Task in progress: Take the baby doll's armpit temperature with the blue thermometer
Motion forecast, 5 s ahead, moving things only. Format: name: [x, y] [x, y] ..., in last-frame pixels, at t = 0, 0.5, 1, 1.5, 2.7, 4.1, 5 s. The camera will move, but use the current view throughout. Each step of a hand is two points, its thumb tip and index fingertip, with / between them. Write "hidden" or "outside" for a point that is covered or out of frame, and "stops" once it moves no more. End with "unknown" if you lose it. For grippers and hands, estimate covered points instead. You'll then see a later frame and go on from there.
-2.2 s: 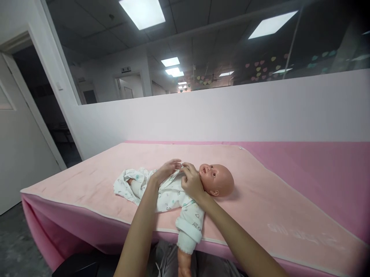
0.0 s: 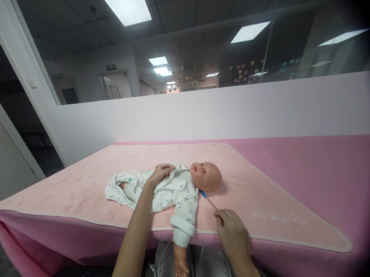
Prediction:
left hand: [175, 168]/[175, 170] [175, 170]/[175, 171] [177, 176]/[179, 175] [178, 175]/[180, 174] [177, 176]/[178, 173] [179, 182]/[180, 173] [174, 171]/[176, 171]
right hand: [223, 216]/[216, 217] [180, 179]/[174, 179] [182, 178]/[175, 176] [179, 178]/[176, 176] [178, 178]/[176, 173] [181, 177]/[180, 171] [178, 178]/[173, 174]

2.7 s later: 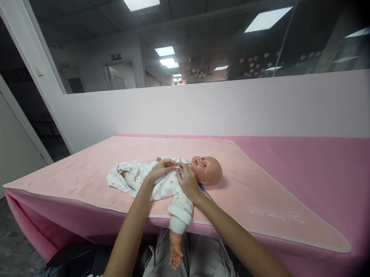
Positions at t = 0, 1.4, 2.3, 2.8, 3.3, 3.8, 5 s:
left hand: [177, 168]/[178, 165] [178, 173]/[180, 165] [174, 162]/[176, 163] [168, 170]/[170, 167] [169, 181]/[169, 173] [168, 179]/[168, 174] [162, 175]/[165, 174]
right hand: [178, 169]/[176, 164] [181, 169]/[180, 163] [177, 170]/[173, 165] [171, 172]/[170, 173] [171, 175]/[171, 175] [171, 175]/[170, 176] [168, 173]/[168, 174]

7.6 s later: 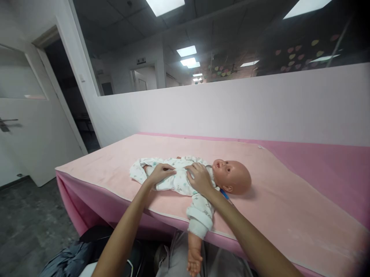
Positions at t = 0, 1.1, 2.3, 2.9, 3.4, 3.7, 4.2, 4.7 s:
left hand: [176, 172]/[176, 171] [172, 169]/[173, 168] [173, 174]/[174, 165] [170, 172]/[171, 168] [171, 172]/[171, 168] [172, 171]/[172, 170] [172, 173]/[174, 169] [172, 171]/[172, 164]
right hand: [189, 171]/[185, 169] [176, 172]/[172, 169] [176, 172]/[171, 168] [177, 172]/[171, 170] [177, 172]/[171, 171] [178, 172]/[172, 172] [176, 170]/[173, 169] [174, 172]/[171, 168]

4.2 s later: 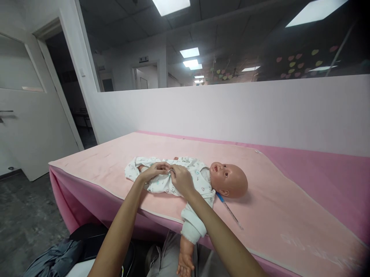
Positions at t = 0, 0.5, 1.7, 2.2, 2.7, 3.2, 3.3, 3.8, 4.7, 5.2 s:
right hand: [173, 171]/[169, 170] [170, 173]/[167, 169] [169, 174]/[166, 170] [168, 174]/[166, 170] [169, 174]/[166, 170] [169, 174]/[166, 171] [168, 173]/[167, 171] [168, 174]/[166, 170] [251, 211]/[250, 202] [305, 257]/[294, 244]

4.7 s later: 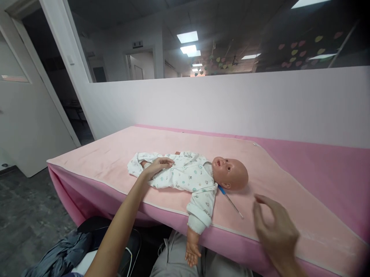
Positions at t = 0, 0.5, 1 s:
right hand: [254, 204]/[253, 197] [299, 242]/[290, 231] [299, 243]/[289, 233]

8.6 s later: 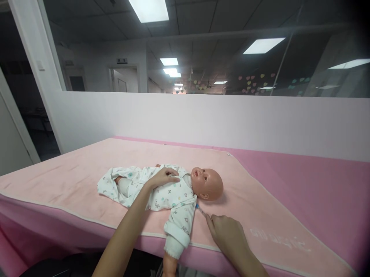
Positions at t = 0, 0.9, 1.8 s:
right hand: [211, 216]/[214, 226] [191, 192]/[195, 200] [179, 181]/[173, 174]

